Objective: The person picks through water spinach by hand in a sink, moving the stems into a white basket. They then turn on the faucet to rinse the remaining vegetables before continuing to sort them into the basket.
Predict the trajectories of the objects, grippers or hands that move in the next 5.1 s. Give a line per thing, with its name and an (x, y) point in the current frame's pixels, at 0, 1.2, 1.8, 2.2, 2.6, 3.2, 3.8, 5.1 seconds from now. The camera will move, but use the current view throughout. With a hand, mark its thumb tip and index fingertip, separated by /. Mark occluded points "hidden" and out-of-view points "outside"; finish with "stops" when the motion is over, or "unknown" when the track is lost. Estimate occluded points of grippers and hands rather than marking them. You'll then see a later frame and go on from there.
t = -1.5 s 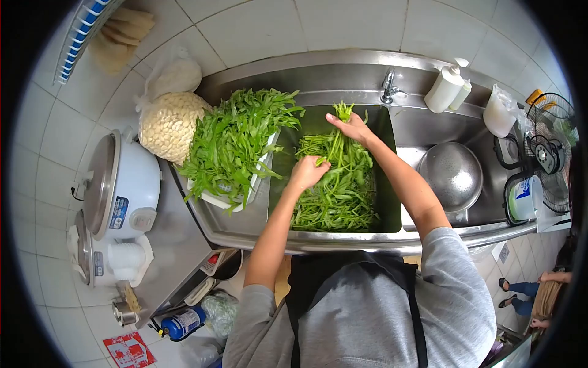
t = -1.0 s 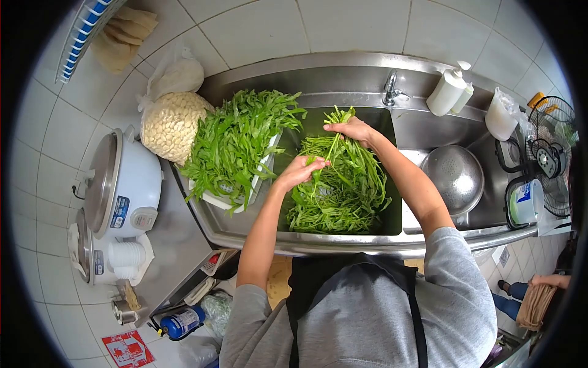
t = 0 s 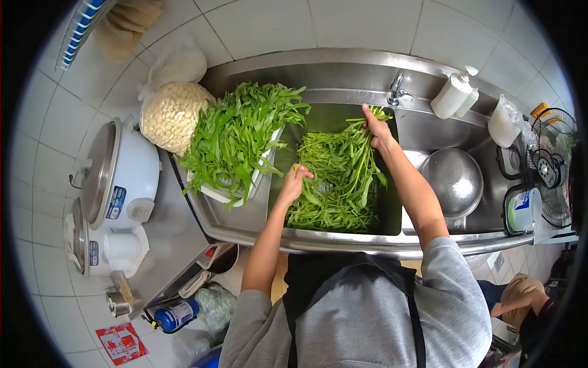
bunch of water spinach: (364, 145) (362, 148) (357, 149) (351, 153) (354, 153) (374, 142) (379, 146) (368, 152)
left hand: (302, 163)/(306, 170) (311, 144)/(311, 149) (329, 148)/(324, 148) (333, 154)/(328, 159) (322, 155)/(324, 156) (303, 155)/(302, 151) (309, 163)/(312, 168) (315, 162)/(321, 164)
right hand: (363, 102)/(362, 114) (341, 116)/(349, 125) (343, 134)/(350, 140) (336, 133)/(334, 135) (331, 145)/(333, 142) (355, 133)/(363, 133) (359, 124)/(359, 129) (343, 131)/(344, 135)

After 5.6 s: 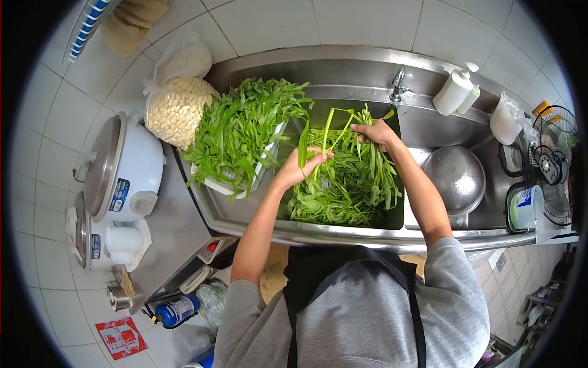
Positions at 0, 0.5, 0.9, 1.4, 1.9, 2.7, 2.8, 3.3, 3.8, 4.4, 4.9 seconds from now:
bunch of water spinach: (375, 152) (365, 141) (367, 138) (375, 139) (377, 143) (355, 163) (354, 160) (346, 160) (343, 162) (351, 164) (352, 170)
left hand: (326, 156)/(328, 156) (327, 153)/(330, 155) (325, 155)/(326, 158) (324, 160)/(322, 165) (329, 155)/(324, 151) (281, 140)/(289, 146) (278, 140)/(285, 148) (322, 167)/(320, 170) (320, 174)/(322, 179) (303, 160)/(297, 160) (297, 163)/(292, 162)
right hand: (350, 124)/(355, 130) (350, 119)/(344, 119) (352, 130)/(343, 119) (355, 118)/(352, 116) (363, 121)/(359, 122) (332, 152)/(328, 150) (331, 142)/(327, 145) (326, 140)/(326, 141) (326, 150)/(326, 146) (328, 149)/(334, 148) (324, 154)/(325, 156)

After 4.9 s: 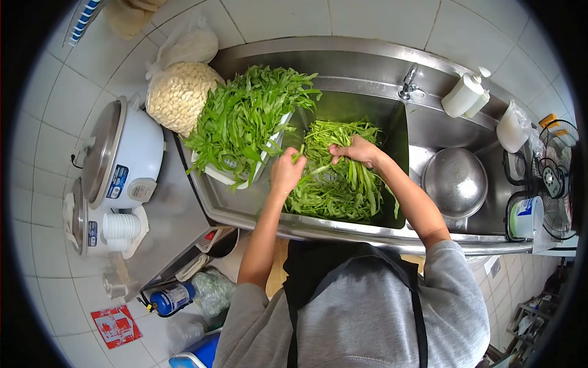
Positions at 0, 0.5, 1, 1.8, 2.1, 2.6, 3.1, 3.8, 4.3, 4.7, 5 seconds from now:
bunch of water spinach: (358, 166) (357, 160) (343, 154) (343, 154) (344, 152) (342, 147) (346, 150) (348, 146) (382, 142) (369, 141) (363, 136)
left hand: (303, 155)/(297, 154) (291, 148)/(287, 147) (342, 173)/(332, 163) (343, 159)/(334, 154) (339, 157)/(332, 152) (333, 150)/(326, 149) (318, 138)/(319, 138) (331, 134)/(325, 131) (317, 143)/(311, 136) (359, 148)/(352, 141) (331, 139)/(326, 137)
right hand: (331, 148)/(331, 150) (339, 140)/(330, 142) (334, 115)/(330, 123) (333, 125)/(337, 132) (332, 122)/(333, 125) (326, 117)/(330, 123) (334, 126)/(333, 129) (339, 133)/(341, 134) (379, 108)/(381, 114) (358, 108)/(361, 117) (357, 110)/(359, 118)

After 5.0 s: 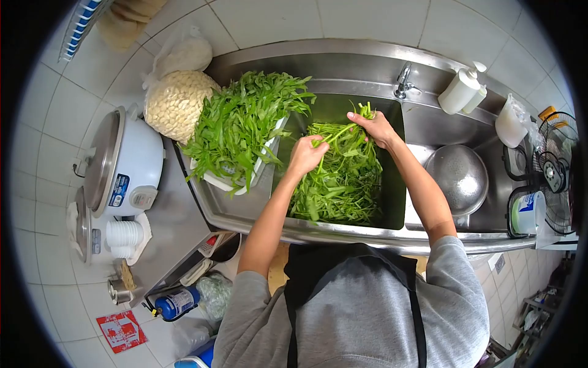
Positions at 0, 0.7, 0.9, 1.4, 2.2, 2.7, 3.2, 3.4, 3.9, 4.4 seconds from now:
bunch of water spinach: (356, 138) (366, 134) (369, 136) (356, 135) (342, 139) (339, 138) (325, 139) (333, 130) (332, 143) (364, 141)
left hand: (325, 142)/(321, 140) (289, 141)/(295, 144) (298, 152)/(299, 157) (331, 156)/(327, 157) (327, 163)/(327, 168) (323, 154)/(331, 157) (321, 140)/(326, 149) (287, 143)/(295, 146) (326, 149)/(316, 146) (324, 154)/(317, 150)
right hand: (349, 112)/(353, 120) (358, 99)/(359, 104) (365, 101)/(367, 107) (349, 101)/(353, 111) (336, 111)/(345, 115) (328, 114)/(341, 112) (322, 113)/(334, 112) (337, 101)/(347, 106) (319, 117)/(330, 126) (354, 108)/(355, 125)

